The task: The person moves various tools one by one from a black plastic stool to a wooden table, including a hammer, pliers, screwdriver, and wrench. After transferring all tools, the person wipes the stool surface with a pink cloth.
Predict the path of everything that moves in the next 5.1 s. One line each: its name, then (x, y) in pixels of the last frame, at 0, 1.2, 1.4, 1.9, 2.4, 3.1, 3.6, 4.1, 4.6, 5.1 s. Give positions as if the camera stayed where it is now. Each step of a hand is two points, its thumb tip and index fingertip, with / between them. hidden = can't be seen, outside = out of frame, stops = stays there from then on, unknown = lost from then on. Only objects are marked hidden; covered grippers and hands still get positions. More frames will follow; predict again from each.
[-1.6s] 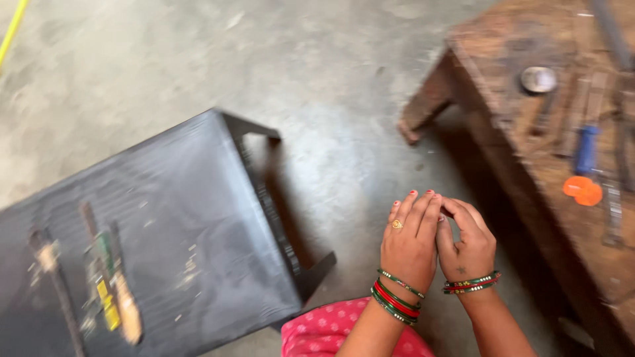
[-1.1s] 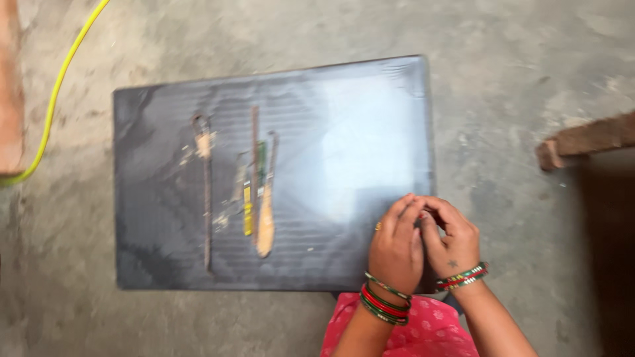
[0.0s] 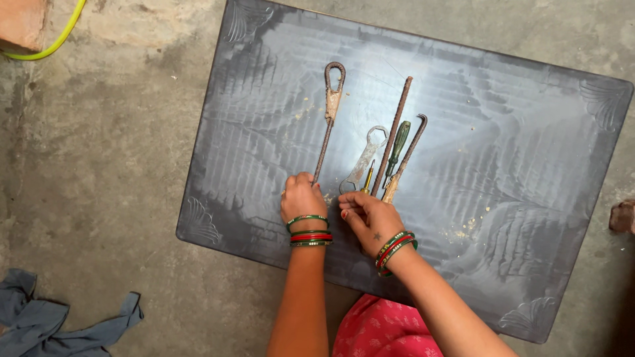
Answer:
iron rod with looped end: (326, 137) (593, 163) outside outside outside outside outside outside stops
left hand: (316, 185)/(309, 178) (535, 206)/(531, 186) (593, 236)/(593, 214) outside outside outside outside outside outside (601, 275)/(605, 253)
right hand: (345, 210)/(343, 200) (548, 237)/(551, 217) (603, 270)/(609, 250) outside outside outside outside outside outside outside/(625, 256)

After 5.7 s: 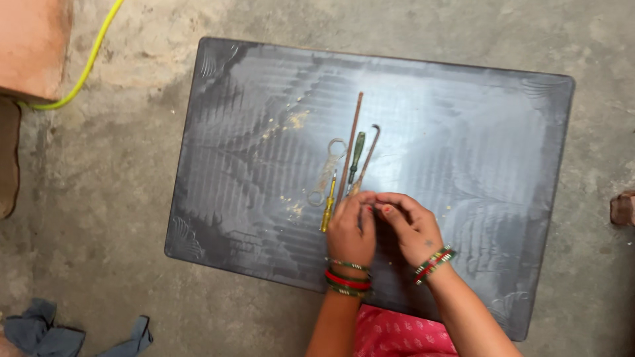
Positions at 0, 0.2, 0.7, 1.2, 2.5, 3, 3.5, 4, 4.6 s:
flat ring wrench: (327, 172) (327, 172) (316, 169) (387, 173) outside outside outside stops
left hand: (366, 206)/(368, 195) (320, 194)/(316, 180) (316, 197)/(306, 187) (374, 207)/(369, 204) outside outside outside outside (457, 238)/(457, 225)
right hand: (387, 207)/(379, 198) (349, 203)/(343, 193) (329, 207)/(325, 198) (371, 198)/(371, 183) outside outside outside outside (487, 242)/(475, 229)

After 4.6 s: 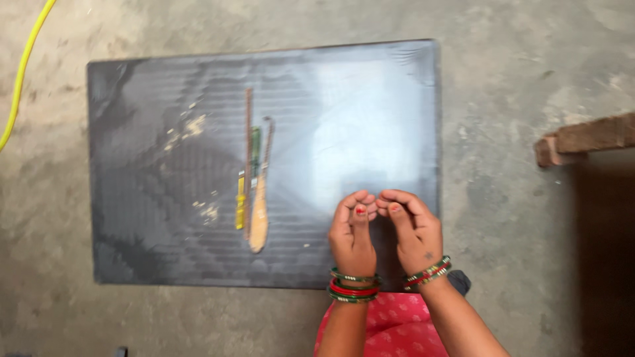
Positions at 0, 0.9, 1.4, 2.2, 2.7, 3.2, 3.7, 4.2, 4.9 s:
hook tool with wooden handle: (262, 185) (269, 184) (322, 173) (565, 223) outside outside outside stops
left hand: (361, 206)/(366, 194) (283, 223)/(271, 212) (326, 216)/(326, 207) (525, 259)/(530, 252) outside outside outside (594, 293)/(617, 278) (318, 211)/(317, 203)
right hand: (394, 204)/(384, 194) (290, 220)/(291, 210) (329, 209)/(330, 197) (525, 260)/(536, 246) outside outside outside (600, 285)/(597, 273) (334, 211)/(328, 204)

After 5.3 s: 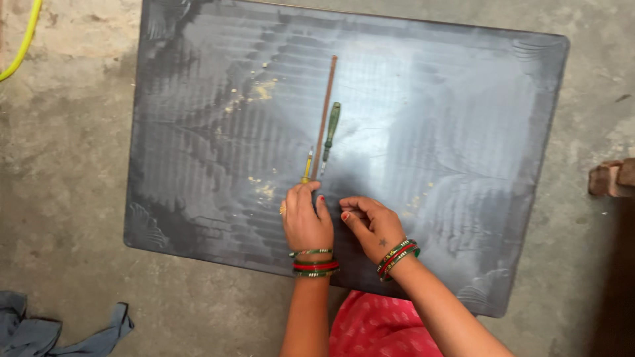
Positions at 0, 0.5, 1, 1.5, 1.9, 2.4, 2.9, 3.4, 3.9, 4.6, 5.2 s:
yellow tester screwdriver: (306, 175) (299, 176) (403, 184) outside outside outside outside stops
green tester screwdriver: (330, 135) (330, 135) (330, 135) (330, 135) (330, 135) (330, 135) (330, 135) (330, 135) (330, 135) (323, 133) (412, 171)
left hand: (321, 196)/(316, 182) (302, 194)/(295, 177) (391, 202)/(382, 181) (578, 264)/(576, 249) outside outside outside outside (493, 241)/(505, 223) (333, 167)/(322, 143) (407, 200)/(400, 174)
right hand: (346, 214)/(343, 202) (327, 209)/(326, 199) (391, 215)/(390, 197) (551, 269)/(560, 248) outside outside outside outside (506, 238)/(499, 222) (351, 197)/(352, 182) (412, 198)/(411, 183)

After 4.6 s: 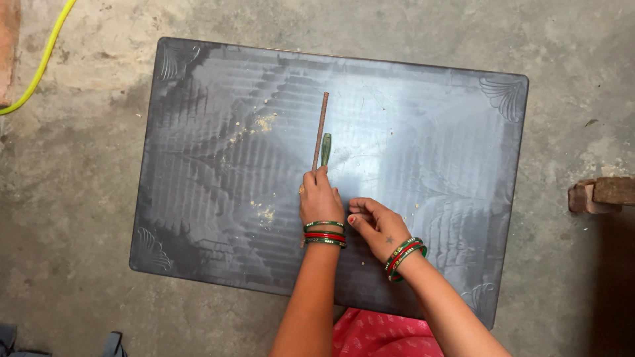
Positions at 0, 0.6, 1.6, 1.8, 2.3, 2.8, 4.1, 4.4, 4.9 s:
green tester screwdriver: (325, 159) (412, 193) outside outside outside outside stops
straight rusty iron rod: (316, 158) (316, 158) (316, 158) (316, 158) (316, 158) (316, 158) (316, 158) (295, 163) (361, 172)
left hand: (334, 190)/(323, 168) (404, 220)/(397, 196) outside outside outside outside (315, 221)/(310, 205) (296, 216)/(283, 200) (358, 234)/(353, 221)
right hand: (352, 218)/(352, 204) (409, 218)/(407, 204) outside outside outside outside (350, 230)/(340, 223) (321, 220)/(315, 215) (382, 210)/(374, 200)

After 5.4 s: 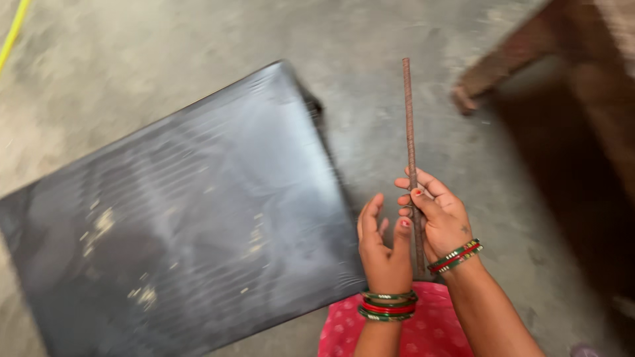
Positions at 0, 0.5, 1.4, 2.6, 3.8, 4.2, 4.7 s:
straight rusty iron rod: (413, 167) outside outside outside hidden hidden hidden
pink cloth: hidden hidden outside outside outside (398, 351) (396, 323)
left hand: (405, 219)/(380, 197) outside/(626, 217) outside outside outside outside outside/(361, 305)
right hand: (416, 191)/(407, 173) (621, 232)/outside outside outside (508, 324)/(500, 268) (437, 326)/(419, 308) (425, 341)/(423, 296)

